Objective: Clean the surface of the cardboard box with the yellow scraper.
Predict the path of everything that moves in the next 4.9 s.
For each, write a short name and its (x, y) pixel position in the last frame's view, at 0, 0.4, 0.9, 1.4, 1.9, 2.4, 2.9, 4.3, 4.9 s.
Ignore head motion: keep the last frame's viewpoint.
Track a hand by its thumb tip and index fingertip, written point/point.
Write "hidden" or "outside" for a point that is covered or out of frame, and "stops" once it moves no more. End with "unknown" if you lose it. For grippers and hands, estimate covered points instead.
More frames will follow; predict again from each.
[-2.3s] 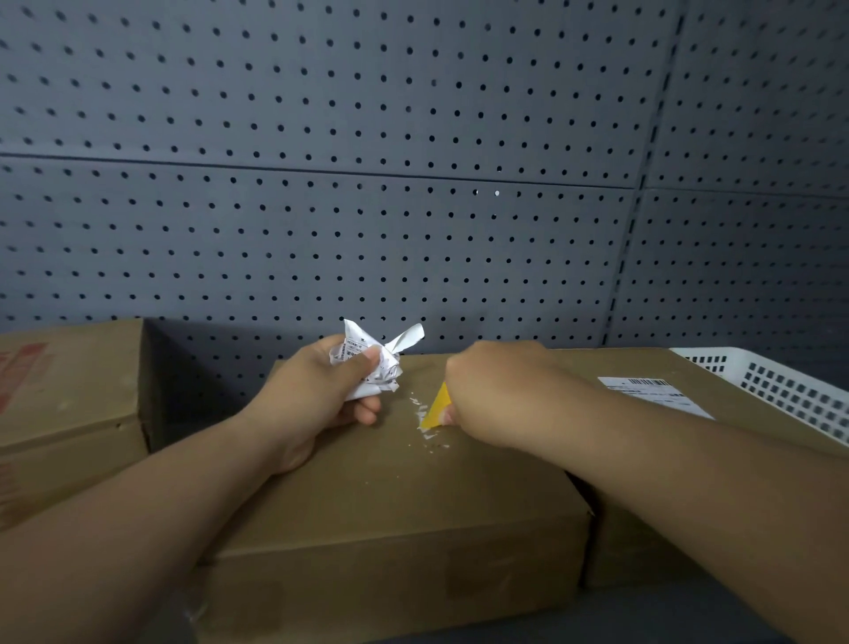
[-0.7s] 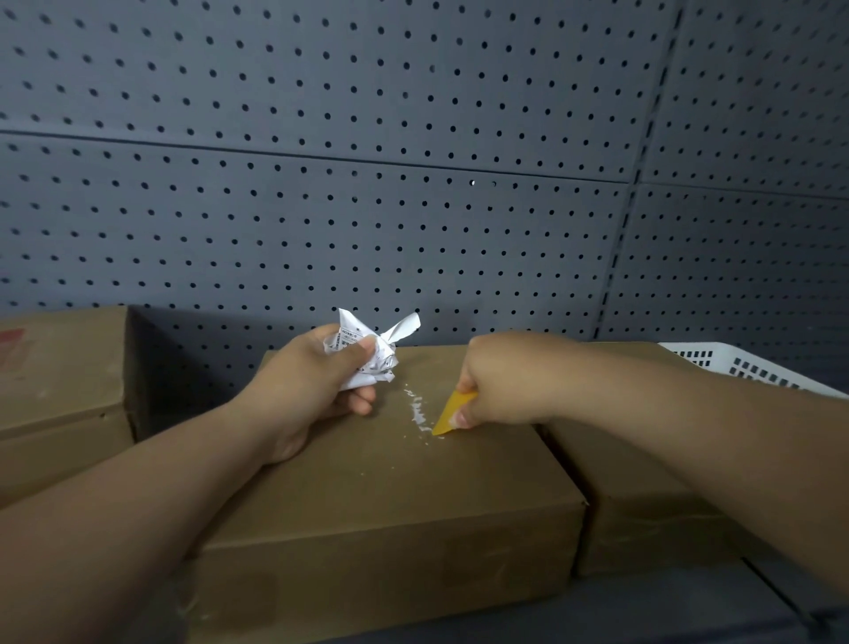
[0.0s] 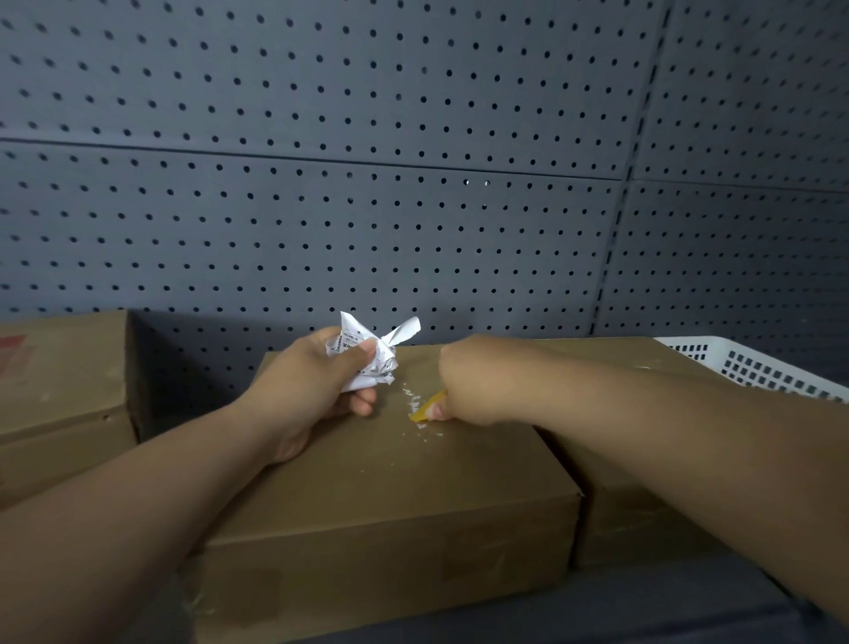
yellow plastic scraper: (427, 406) (442, 413) (443, 411) (429, 408) (435, 402) (437, 405) (439, 400) (438, 404) (441, 391)
right hand: (425, 403)/(469, 399) (437, 410)/(480, 403) (438, 404)/(491, 397) (424, 404)/(473, 394) (429, 402)/(468, 394) (433, 403)/(464, 397) (435, 388)/(435, 369) (424, 398)/(432, 368) (428, 388)/(435, 357)

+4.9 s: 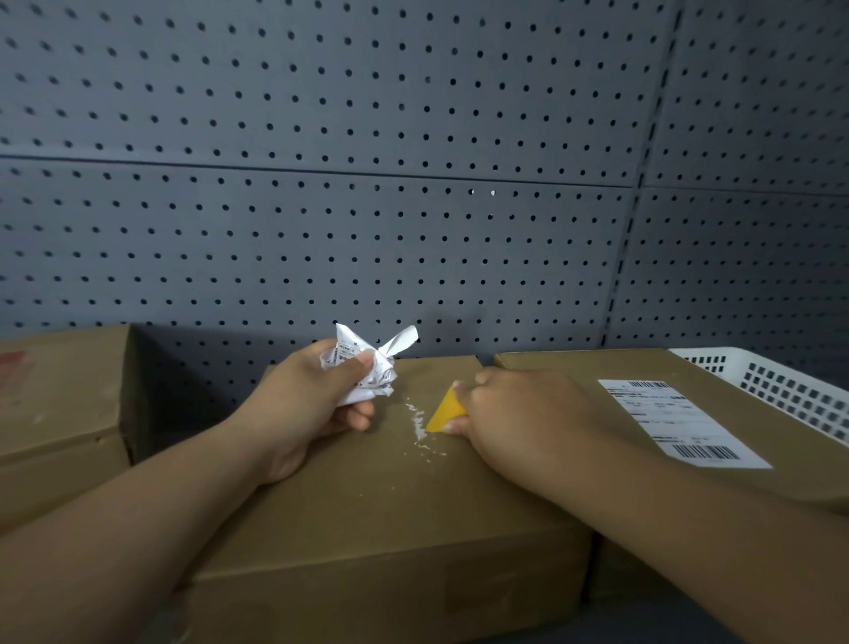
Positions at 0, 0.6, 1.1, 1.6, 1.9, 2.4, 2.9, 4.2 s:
right hand: (431, 406)/(439, 372) (424, 411)/(428, 366) (422, 410)/(412, 351) (426, 417)/(408, 357) (426, 414)/(413, 357) (423, 410)/(410, 354) (430, 416)/(412, 358) (435, 411)/(427, 360)

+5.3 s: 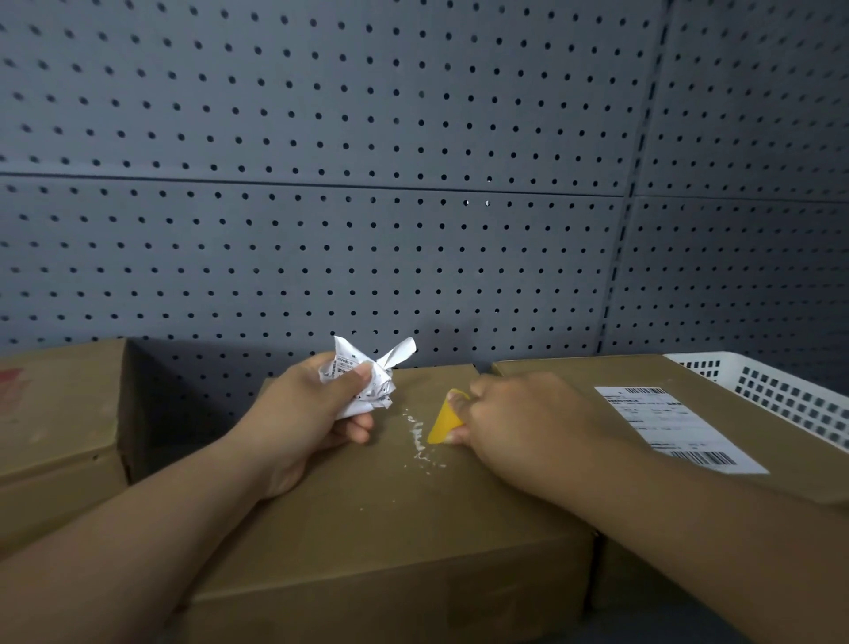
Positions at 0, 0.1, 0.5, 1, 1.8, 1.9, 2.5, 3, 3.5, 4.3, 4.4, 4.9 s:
right hand: (432, 417)/(430, 375) (423, 424)/(421, 384) (427, 419)/(424, 372) (432, 422)/(421, 372) (436, 420)/(421, 370) (430, 417)/(421, 366) (423, 423)/(418, 369) (424, 417)/(416, 369) (424, 419)/(414, 368) (431, 415)/(424, 376) (443, 438)/(444, 406) (430, 445)/(424, 395)

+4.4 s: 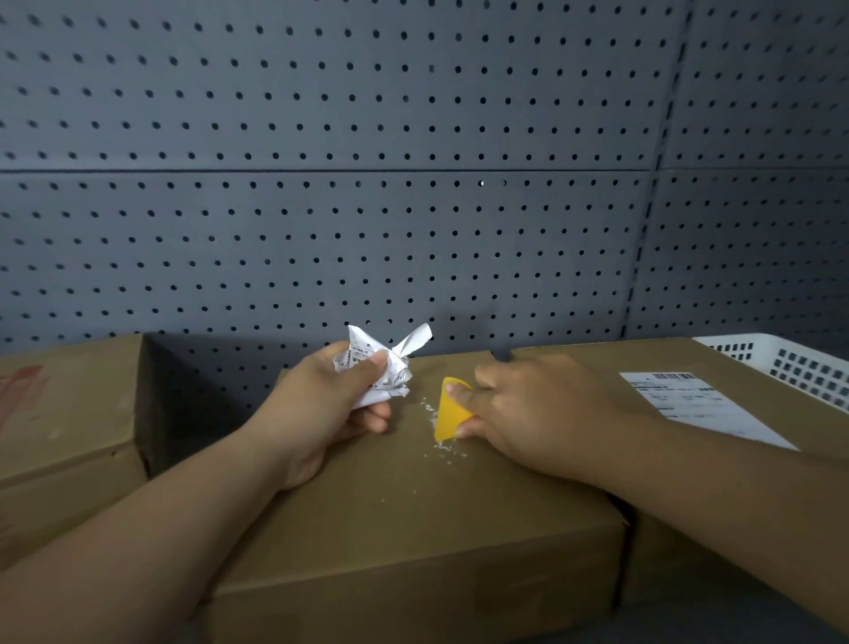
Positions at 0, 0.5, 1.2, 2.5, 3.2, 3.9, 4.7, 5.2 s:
yellow plastic scraper: (452, 412) (452, 411) (451, 410) (448, 402) (447, 393) (447, 400) (449, 402) (449, 390)
right hand: (462, 429)/(462, 396) (449, 436)/(441, 385) (451, 426)/(444, 389) (436, 407)/(415, 347) (435, 397)/(419, 350) (438, 406)/(417, 353) (467, 428)/(474, 397) (451, 413)/(445, 369)

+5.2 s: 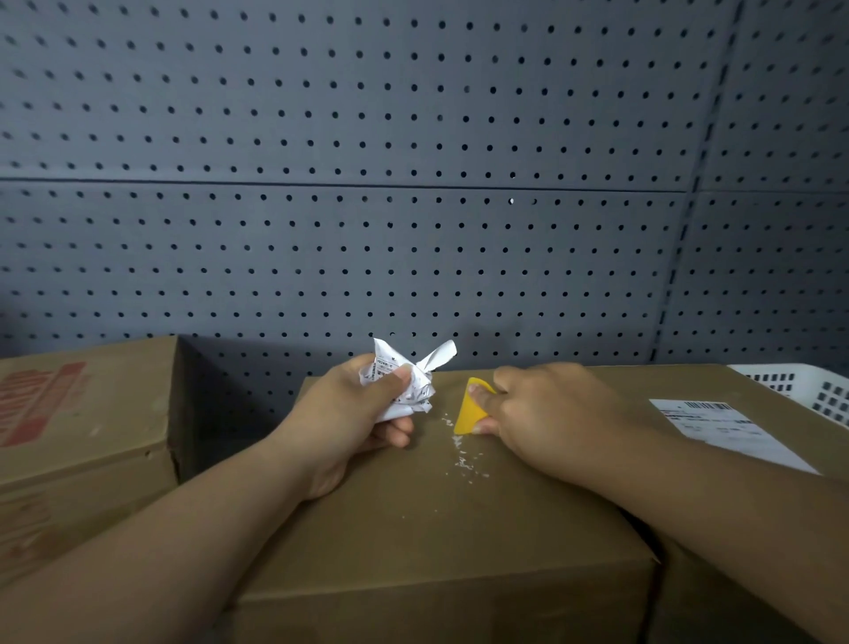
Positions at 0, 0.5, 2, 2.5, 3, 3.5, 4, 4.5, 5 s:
yellow plastic scraper: (471, 408) (474, 409) (472, 415) (470, 411) (474, 406) (474, 411) (478, 420) (478, 433) (475, 423)
right hand: (472, 432)/(467, 386) (479, 426)/(465, 371) (474, 439)/(470, 387) (485, 451)/(486, 407) (497, 453)/(498, 409) (465, 417)/(449, 369) (462, 426)/(448, 375) (466, 436)/(444, 377) (473, 425)/(465, 381)

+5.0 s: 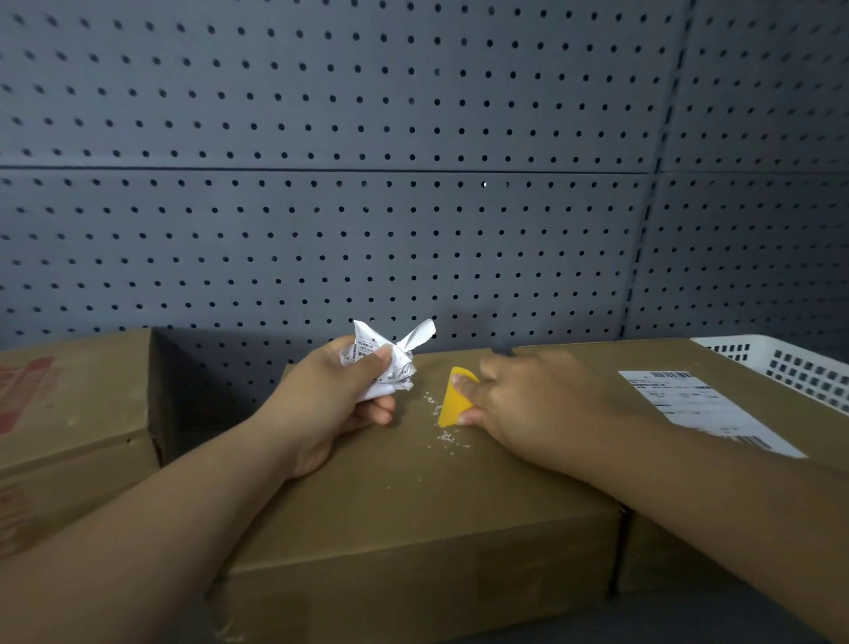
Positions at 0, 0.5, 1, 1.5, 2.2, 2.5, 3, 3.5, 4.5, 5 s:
yellow plastic scraper: (455, 398) (466, 377) (457, 380) (454, 381) (451, 392) (446, 385) (437, 382) (460, 378) stops
right hand: (453, 400)/(444, 360) (451, 378)/(448, 341) (444, 384)/(440, 348) (442, 385)/(438, 347) (436, 395)/(424, 352) (432, 387)/(425, 347) (425, 378)/(413, 344) (446, 374)/(430, 331) (442, 384)/(430, 345) (444, 380)/(439, 346)

